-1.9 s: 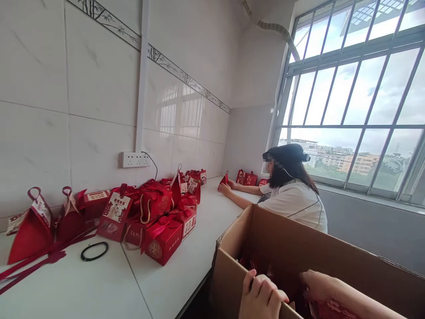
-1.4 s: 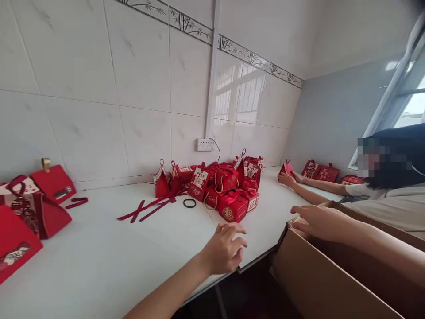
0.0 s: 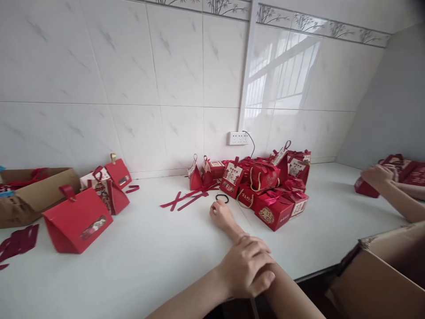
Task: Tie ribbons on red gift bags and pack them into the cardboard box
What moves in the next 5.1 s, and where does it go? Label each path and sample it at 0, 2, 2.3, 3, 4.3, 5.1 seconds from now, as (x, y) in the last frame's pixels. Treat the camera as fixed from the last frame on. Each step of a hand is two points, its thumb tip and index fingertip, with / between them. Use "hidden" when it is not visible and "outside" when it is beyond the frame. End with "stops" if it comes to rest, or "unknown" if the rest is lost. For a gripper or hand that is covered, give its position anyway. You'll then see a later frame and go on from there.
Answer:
red gift bag with window and ribbon loop: (78, 222) (78, 222) (78, 222) (78, 222) (191, 215) (238, 223)
right hand: (213, 209)/(211, 211) (249, 214)/(249, 215) (248, 213)/(247, 213) (253, 215)/(252, 221) (352, 169)/(349, 157) (243, 216)/(247, 206)

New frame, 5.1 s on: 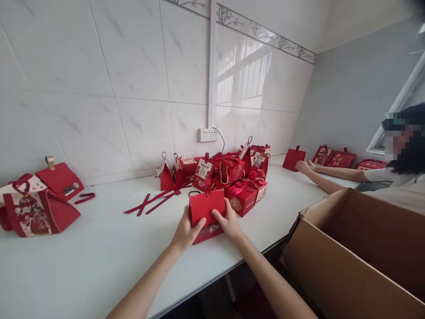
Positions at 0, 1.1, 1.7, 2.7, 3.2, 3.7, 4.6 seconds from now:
left hand: (203, 214)/(198, 205) (200, 194)/(197, 185) (208, 194)/(207, 194) stops

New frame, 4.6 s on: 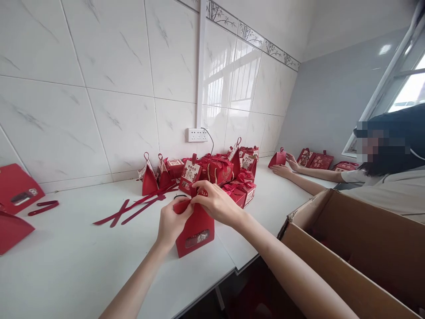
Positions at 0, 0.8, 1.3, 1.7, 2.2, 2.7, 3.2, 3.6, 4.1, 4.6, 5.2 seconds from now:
red gift bag with window and ribbon loop: (195, 228) (198, 226) (196, 225) (196, 227) (193, 227) (193, 229) (194, 229) (194, 231) (193, 237) (194, 239) (208, 240)
left hand: (192, 202)/(192, 202) (194, 202)/(190, 202) (194, 201)/(188, 202) (193, 202)/(190, 203) (193, 203)/(192, 204) (193, 202)/(193, 206) (193, 202)/(193, 206) (192, 203)/(191, 205) (193, 210)/(193, 213) (192, 209)/(192, 212) (177, 219)/(191, 242)
right hand: (198, 199)/(191, 204) (215, 189)/(216, 179) (321, 153)/(324, 144) (202, 200)/(201, 187) (199, 201)/(198, 190) (199, 199)/(196, 191) (200, 201)/(197, 204) (197, 200)/(196, 203) (201, 208)/(198, 211) (202, 207)/(198, 211) (213, 238)/(218, 222)

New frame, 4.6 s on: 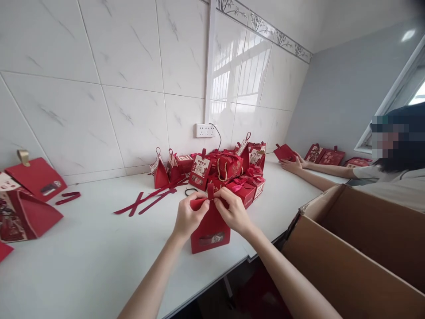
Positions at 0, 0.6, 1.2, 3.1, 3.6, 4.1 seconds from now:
red gift bag with window and ribbon loop: (210, 226) (222, 227) (267, 314) outside outside hidden
left hand: (207, 199)/(206, 202) (195, 207)/(207, 228) (238, 210)/(239, 218) (416, 266)/(408, 277) (381, 229)/(370, 240) (331, 202)/(335, 208)
right hand: (216, 197)/(212, 201) (227, 225)/(231, 212) (265, 251)/(250, 238) unknown

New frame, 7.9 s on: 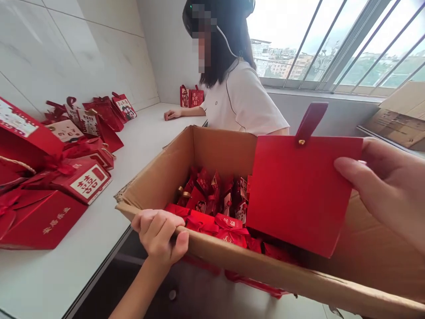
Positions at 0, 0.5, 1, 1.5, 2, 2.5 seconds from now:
red gift bag with window and ribbon loop: (300, 192) (313, 201) (323, 208) (332, 214) (313, 222) (309, 227)

